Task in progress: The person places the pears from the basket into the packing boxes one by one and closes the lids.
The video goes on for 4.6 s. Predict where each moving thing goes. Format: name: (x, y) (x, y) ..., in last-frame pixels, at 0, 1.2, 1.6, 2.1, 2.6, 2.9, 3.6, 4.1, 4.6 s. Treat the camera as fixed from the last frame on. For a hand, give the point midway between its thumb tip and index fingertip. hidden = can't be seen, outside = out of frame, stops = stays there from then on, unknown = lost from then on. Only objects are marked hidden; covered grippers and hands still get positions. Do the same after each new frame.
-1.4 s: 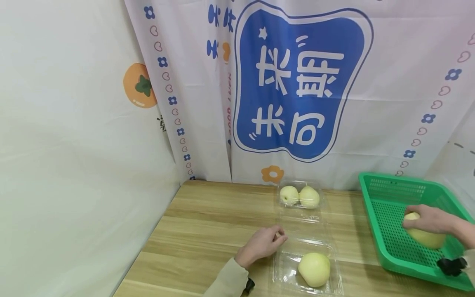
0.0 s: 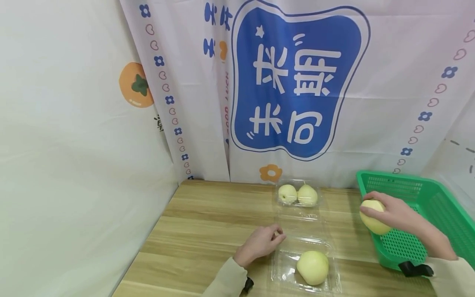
pale yellow pear: (376, 217) (329, 233) (317, 236) (305, 240) (300, 247) (297, 249) (290, 260) stops
right hand: (354, 204) (311, 220) (300, 222) (290, 228) (285, 234) (282, 237) (276, 247) stops

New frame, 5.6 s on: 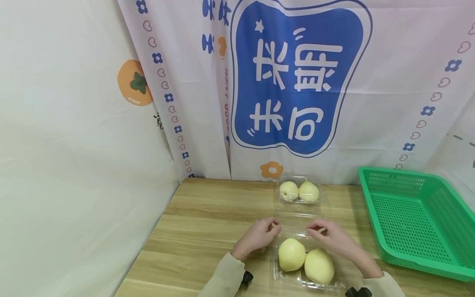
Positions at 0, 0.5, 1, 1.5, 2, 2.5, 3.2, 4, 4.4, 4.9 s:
clear plastic clamshell box: (306, 254) (306, 254) (306, 254) (306, 254) (306, 251) (306, 251) (307, 251) (305, 247) (305, 246) (305, 244)
right hand: (300, 231) (314, 224) (319, 224) (320, 230) (321, 233) (321, 236) (321, 239) (320, 232) stops

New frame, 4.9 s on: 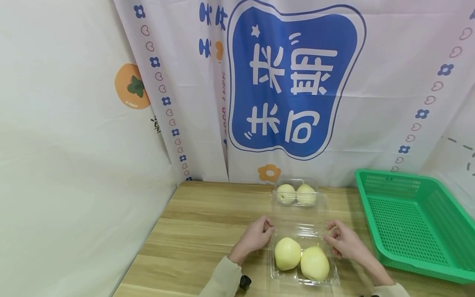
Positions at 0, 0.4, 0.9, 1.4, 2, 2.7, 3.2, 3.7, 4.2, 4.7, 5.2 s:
clear plastic clamshell box: (301, 246) (302, 247) (302, 247) (302, 248) (302, 252) (303, 256) (302, 258) (302, 258) (301, 256) (301, 251) (301, 249)
left hand: (267, 228) (268, 228) (269, 228) (267, 225) (264, 231) (264, 237) (265, 238) (264, 241) (265, 238) (267, 233) (266, 233)

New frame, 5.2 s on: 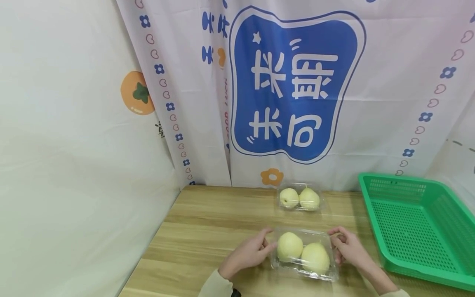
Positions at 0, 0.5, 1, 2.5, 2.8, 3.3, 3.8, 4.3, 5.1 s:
left hand: (269, 237) (271, 245) stops
right hand: (321, 236) (322, 235) (321, 236) (325, 245) stops

